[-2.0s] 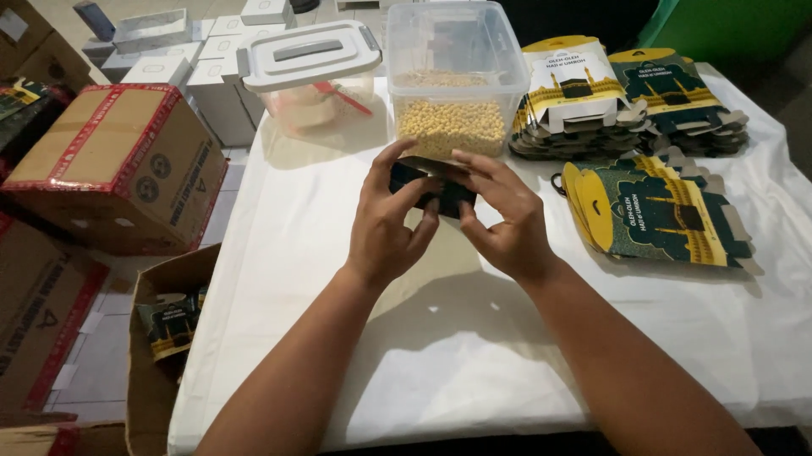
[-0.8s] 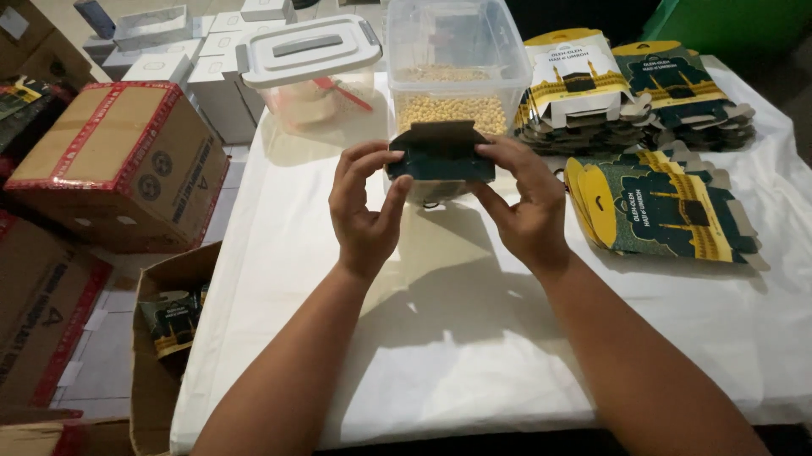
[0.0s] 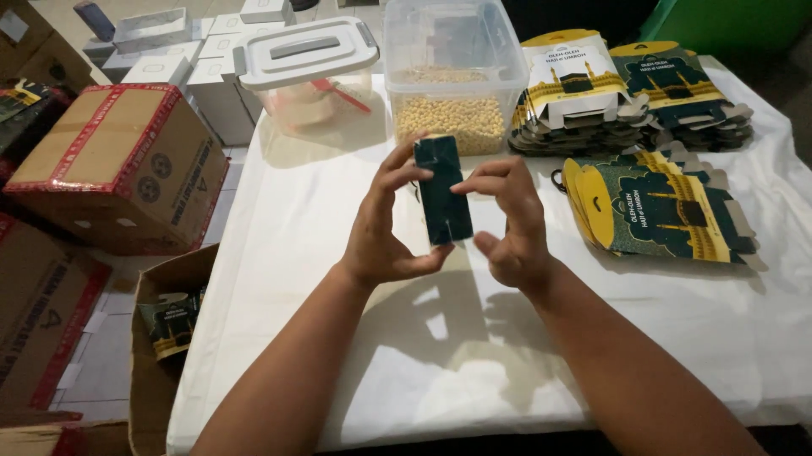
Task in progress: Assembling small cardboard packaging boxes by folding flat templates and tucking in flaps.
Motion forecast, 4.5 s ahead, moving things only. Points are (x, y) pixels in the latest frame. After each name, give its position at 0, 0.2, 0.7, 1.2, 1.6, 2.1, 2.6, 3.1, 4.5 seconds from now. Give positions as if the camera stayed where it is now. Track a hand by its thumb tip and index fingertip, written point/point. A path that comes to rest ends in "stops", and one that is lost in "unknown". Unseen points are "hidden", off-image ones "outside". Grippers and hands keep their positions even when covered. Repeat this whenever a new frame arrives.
green and yellow cardboard gift box: (441, 191) (459, 208) (450, 203) (448, 189) (437, 191) (438, 192) (450, 185) (450, 136) (435, 194)
left hand: (458, 245)/(431, 171) (468, 262)/(456, 204) (459, 245)/(443, 199) (465, 233)/(440, 181) (422, 206)/(395, 142) (437, 223)/(413, 171) (442, 204)/(419, 164) (414, 178)/(368, 142) (443, 221)/(405, 136)
right hand: (476, 240)/(458, 192) (504, 223)/(478, 171) (448, 210)/(482, 191) (450, 212)/(477, 162) (437, 211)/(462, 157) (438, 228)/(468, 144) (447, 207)/(512, 143) (484, 173)/(539, 123) (485, 209)/(459, 167)

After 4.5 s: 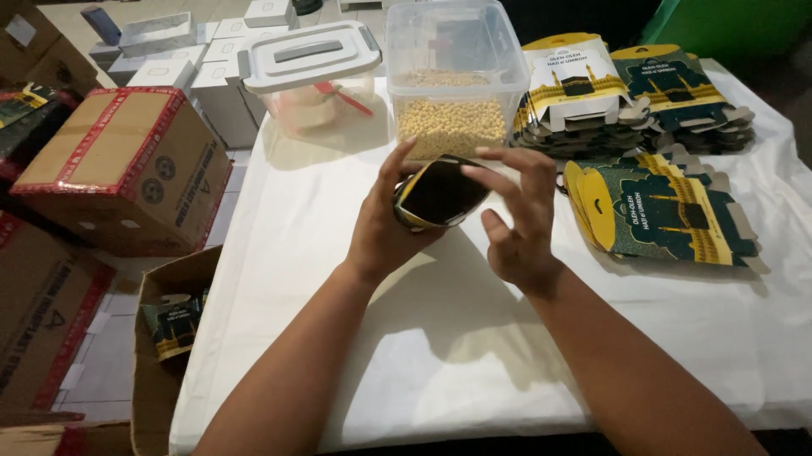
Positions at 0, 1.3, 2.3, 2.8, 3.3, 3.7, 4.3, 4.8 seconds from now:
green and yellow cardboard gift box: (439, 195) (431, 202) (440, 201) (373, 210) (97, 260) hidden hidden hidden
green and yellow cardboard gift box: (662, 214) (662, 214) (662, 214) (662, 214) (665, 221) (668, 225) (671, 232) (715, 158)
left hand: (447, 222)/(410, 138) (403, 179)/(398, 188) (397, 178)/(405, 152) (376, 255)/(325, 189) (77, 284)/(80, 288) (174, 228)/(181, 217) (460, 226)/(456, 208) (443, 215)/(447, 205)
right hand: (488, 210)/(463, 168) (450, 211)/(470, 193) (486, 188)/(484, 167) (426, 262)/(421, 233) (422, 262)/(416, 242) (425, 270)/(413, 262) (625, 260)/(629, 211) (718, 172)/(705, 148)

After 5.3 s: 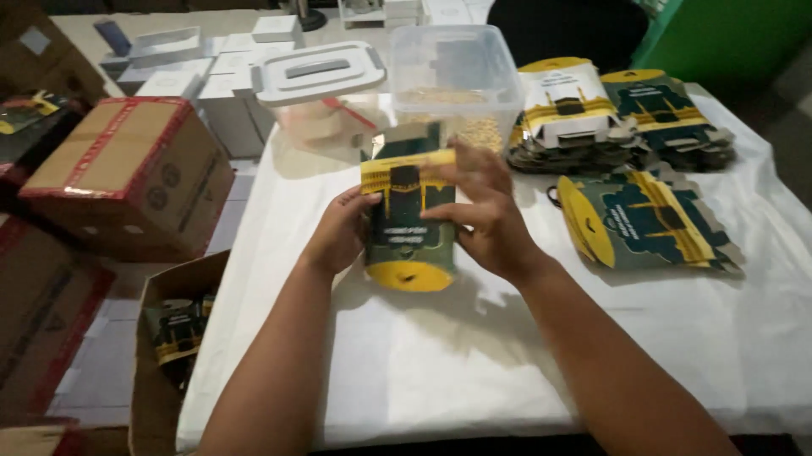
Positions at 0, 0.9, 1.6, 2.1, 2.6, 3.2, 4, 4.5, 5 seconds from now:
green and yellow cardboard gift box: (409, 209) (431, 188) (437, 204) (437, 199) (439, 201) (442, 197) (454, 204) (445, 204) (439, 197)
left hand: (383, 196)/(390, 183) (444, 236)/(398, 154) (424, 222)/(428, 199) (439, 241)/(445, 184) (446, 240)/(434, 201) (444, 242)/(433, 197) (470, 258)/(455, 208) (452, 241)/(434, 219) (455, 240)/(453, 226)
right hand: (432, 215)/(421, 218) (452, 209)/(497, 151) (484, 205)/(470, 181) (444, 242)/(485, 193) (455, 226)/(454, 213) (445, 254)/(466, 208) (475, 221)/(455, 213) (459, 234)/(476, 224) (458, 231)/(457, 220)

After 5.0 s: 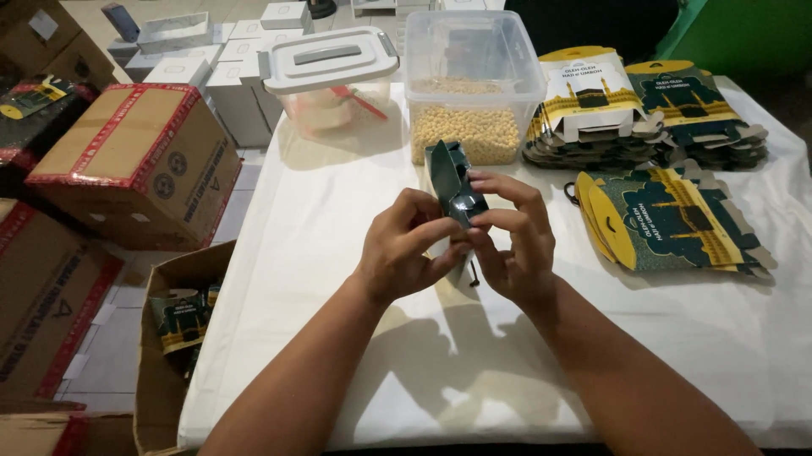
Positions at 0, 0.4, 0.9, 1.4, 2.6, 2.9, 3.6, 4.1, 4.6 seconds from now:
green and yellow cardboard gift box: (455, 199) (444, 187) (454, 194) (473, 202) (448, 198) (447, 199) (436, 191) (447, 185) (437, 195)
left hand: (467, 241)/(466, 227) (444, 220)/(415, 183) (429, 212)/(421, 198) (462, 227)/(458, 201) (448, 221)/(457, 202) (451, 225)/(454, 205) (446, 211)/(440, 201) (423, 194)/(408, 168) (411, 192)/(399, 155)
right hand: (471, 232)/(470, 221) (448, 281)/(448, 197) (487, 209)/(487, 192) (465, 205)/(466, 200) (463, 208)/(463, 195) (459, 207)/(460, 192) (451, 219)/(459, 179) (478, 193)/(491, 163) (459, 219)/(479, 186)

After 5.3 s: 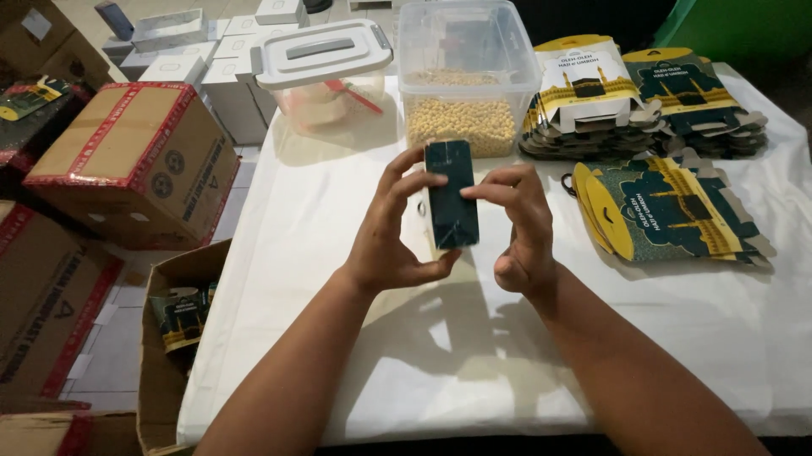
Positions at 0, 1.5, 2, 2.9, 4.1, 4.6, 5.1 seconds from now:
green and yellow cardboard gift box: (449, 195) (457, 178) (446, 206) (444, 138) (428, 180) (443, 193) (435, 196)
left hand: (464, 249)/(443, 173) (458, 227)/(419, 143) (447, 240)/(423, 180) (388, 161)/(371, 146) (445, 214)/(388, 136) (445, 223)/(417, 146) (402, 185)/(403, 144)
right hand: (509, 283)/(465, 194) (453, 199)/(491, 141) (442, 246)/(470, 161) (473, 177)/(510, 129) (487, 171)/(483, 168) (482, 212)/(477, 172) (458, 201)/(464, 173)

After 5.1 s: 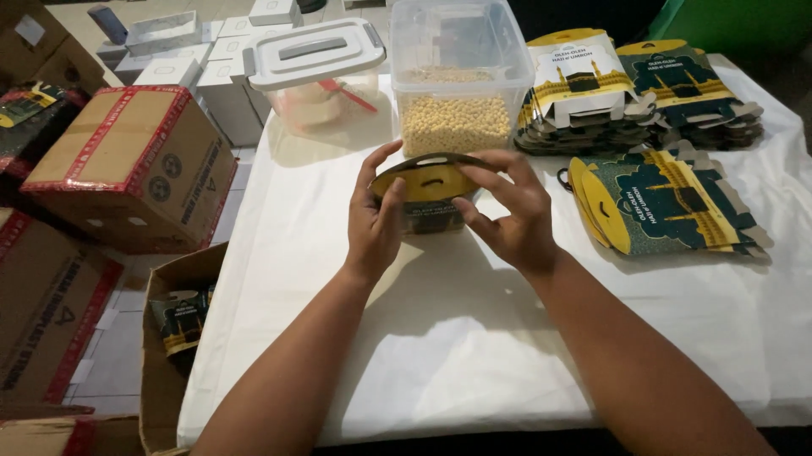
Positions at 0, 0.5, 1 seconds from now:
left hand: (397, 183)/(398, 143) (393, 185)/(398, 152) (401, 183)/(393, 190)
right hand: (455, 199)/(459, 170) (453, 200)/(464, 171) (448, 206)/(469, 188)

